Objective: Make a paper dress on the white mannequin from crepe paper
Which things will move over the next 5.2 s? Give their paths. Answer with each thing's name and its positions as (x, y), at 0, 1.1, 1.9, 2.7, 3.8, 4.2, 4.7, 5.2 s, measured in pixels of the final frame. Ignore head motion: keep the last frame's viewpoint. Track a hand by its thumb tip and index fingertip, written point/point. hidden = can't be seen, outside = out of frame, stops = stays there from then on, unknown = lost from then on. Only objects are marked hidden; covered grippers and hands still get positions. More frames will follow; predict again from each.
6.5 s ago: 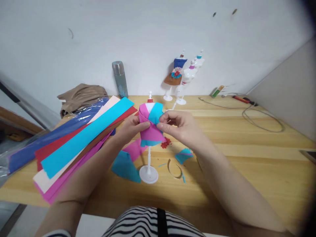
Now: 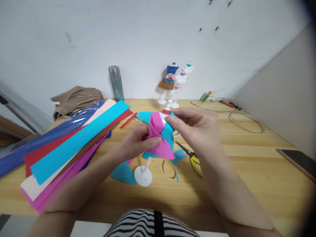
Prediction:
white mannequin with red neck: hidden (157, 140) (151, 141) (125, 149) (143, 121) (142, 132) (141, 145) (142, 124)
large pink crepe paper piece: hidden hidden (150, 142) (105, 158) (150, 118) (154, 137) (152, 151) (144, 116)
large turquoise crepe paper piece: (168, 134) (170, 134) (161, 133) (119, 144) (144, 111) (154, 129) (152, 143) (153, 108)
right hand: (161, 116)/(162, 116) (162, 120)/(162, 116) (173, 114)/(160, 116) (151, 132)/(146, 135) (143, 126)/(145, 126) (167, 126)/(168, 126) (157, 142)/(158, 144) (165, 117)/(157, 111)

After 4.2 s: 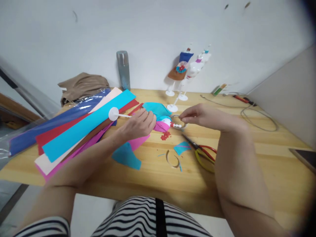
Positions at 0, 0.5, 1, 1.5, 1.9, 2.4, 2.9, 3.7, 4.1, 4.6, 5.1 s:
white mannequin with red neck: (148, 121) (147, 134) (151, 111) (159, 121) (168, 112) (163, 115) (159, 114) (138, 109) (135, 106) (147, 109) (148, 107)
large pink crepe paper piece: (160, 126) (157, 140) (153, 103) (161, 113) (167, 109) (161, 114) (152, 118) (131, 104) (126, 102) (144, 102) (139, 105)
large turquoise crepe paper piece: (162, 118) (158, 132) (165, 94) (175, 103) (185, 99) (177, 105) (170, 115) (166, 140) (153, 161) stops
left hand: (151, 119)/(153, 118) (150, 133)/(150, 132) (159, 102)/(150, 110) (168, 117)/(162, 119) (164, 104)/(161, 114) (163, 108)/(162, 110) (153, 105)/(153, 112) (137, 89)/(134, 89) (128, 85)/(128, 90) (133, 88)/(137, 89) (134, 90)/(135, 89)
right hand: (176, 115)/(177, 115) (164, 131)/(164, 133) (180, 102)/(168, 98) (162, 114)/(164, 112) (167, 111)/(169, 106) (164, 116)/(164, 113) (157, 118)/(162, 116) (159, 144)/(166, 145) (147, 145)/(155, 144) (150, 123)/(156, 127) (151, 122)/(157, 128)

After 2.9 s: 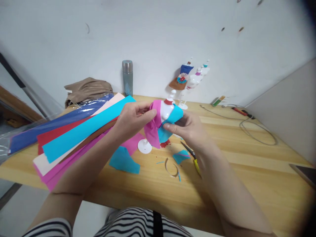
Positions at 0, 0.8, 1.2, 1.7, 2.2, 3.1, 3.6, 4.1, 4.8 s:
white mannequin with red neck: (160, 121) (140, 114) (137, 112) (149, 115) (150, 113) (154, 120) (155, 117) (153, 115) (157, 109)
large pink crepe paper piece: (154, 124) (134, 109) (129, 108) (146, 109) (141, 111) (156, 107) (147, 110) (131, 115) (131, 127)
large turquoise crepe paper piece: (170, 122) (165, 147) (152, 167) stops
left hand: (155, 112)/(155, 119) (141, 96)/(138, 96) (132, 92)/(132, 96) (137, 95)/(140, 96) (137, 96)/(138, 96) (146, 104)/(147, 108) (135, 101)/(136, 102) (125, 98)/(119, 99) (123, 135)/(115, 144)
right hand: (158, 124)/(163, 123) (159, 150)/(165, 151) (147, 151)/(155, 151) (150, 129)/(156, 134) (152, 128)/(158, 135) (156, 125)/(155, 133) (157, 125)/(161, 135) (155, 127)/(159, 135) (158, 123)/(161, 131)

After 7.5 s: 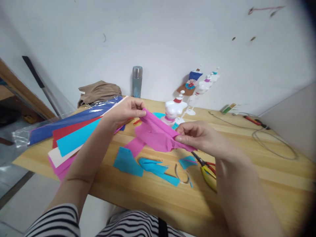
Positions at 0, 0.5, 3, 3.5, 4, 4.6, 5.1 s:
white mannequin with red neck: (169, 118) (169, 118) (173, 117) (174, 119) (175, 118) (185, 113) (188, 111)
large pink crepe paper piece: (159, 133) (163, 114) (157, 121) (161, 127) (161, 126) (175, 105) (183, 105)
left hand: (150, 116)/(144, 116) (158, 88)/(154, 91) unknown
right hand: (170, 139)/(182, 144) (175, 122)/(185, 131) (170, 120)/(173, 112) (172, 121)/(171, 115) (172, 120)/(173, 116) (184, 110)/(190, 109) (189, 108)/(195, 106)

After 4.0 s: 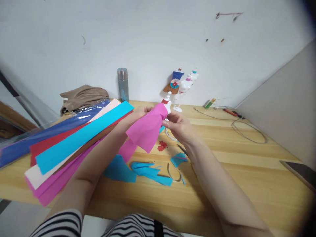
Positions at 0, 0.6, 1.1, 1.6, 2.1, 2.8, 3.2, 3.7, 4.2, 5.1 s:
white mannequin with red neck: (160, 120) (170, 114) (172, 111) (170, 111) (166, 112) (166, 115) (165, 118) (164, 127) stops
large pink crepe paper piece: (148, 128) (160, 106) (167, 106) (162, 105) (164, 108) (159, 115) (165, 116) (170, 126) (174, 128) (175, 123)
right hand: (158, 122)/(159, 118) (169, 110)/(175, 109) (173, 108)/(178, 106) (170, 110)/(174, 105) (164, 114)/(168, 107) (164, 114)/(167, 109) (170, 115)/(172, 113) (169, 122)/(170, 118) (170, 123)/(168, 117) (173, 117)/(169, 110)

